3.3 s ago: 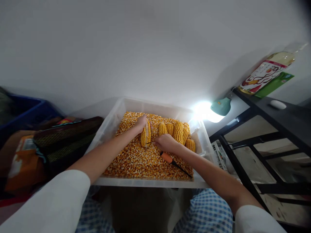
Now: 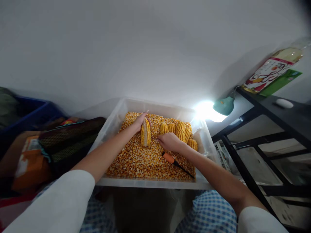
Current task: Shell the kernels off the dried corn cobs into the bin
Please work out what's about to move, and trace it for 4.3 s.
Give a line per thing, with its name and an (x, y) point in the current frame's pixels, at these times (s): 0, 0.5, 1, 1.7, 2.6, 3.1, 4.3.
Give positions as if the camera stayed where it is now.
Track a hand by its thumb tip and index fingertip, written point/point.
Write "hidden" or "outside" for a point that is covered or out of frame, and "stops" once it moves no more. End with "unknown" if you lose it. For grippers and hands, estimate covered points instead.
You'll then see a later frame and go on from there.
partly shelled corn cob: (145, 133) (146, 133) (146, 134) (148, 135) (151, 135) (150, 135) (155, 138)
small thin metal pick: (155, 138) (154, 141) (151, 143) (156, 141) (160, 128) (160, 128) (167, 132)
right hand: (158, 141)/(162, 141) (156, 143)/(160, 143) (156, 148)/(158, 148) (157, 143)/(161, 145) (163, 131)/(167, 133) (163, 130)/(166, 133) (171, 132)/(170, 134)

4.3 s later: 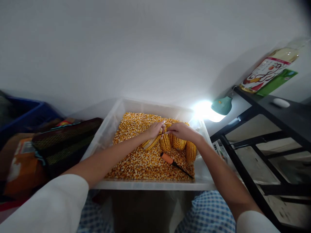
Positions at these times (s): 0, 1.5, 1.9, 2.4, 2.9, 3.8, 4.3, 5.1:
small thin metal pick: (165, 132) (162, 130) (164, 125) (165, 130) (166, 130) (162, 132) stops
left hand: (164, 121)/(164, 133) (156, 116)/(159, 127) (160, 125)/(157, 125) (159, 127)/(157, 122) (159, 126)/(157, 125) (157, 126)/(158, 125) (156, 126)/(158, 125) (158, 125)/(157, 122)
right hand: (169, 132)/(168, 135) (163, 129)/(165, 136) (168, 126)/(169, 132) (166, 130)/(168, 137) (166, 132)/(170, 137) stops

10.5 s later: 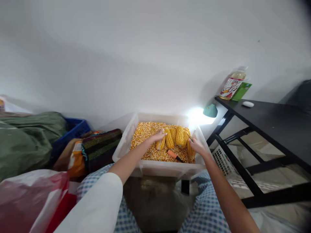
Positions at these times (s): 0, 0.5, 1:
right hand: (189, 139)/(190, 142) (193, 149)/(194, 152) (196, 153)/(196, 156)

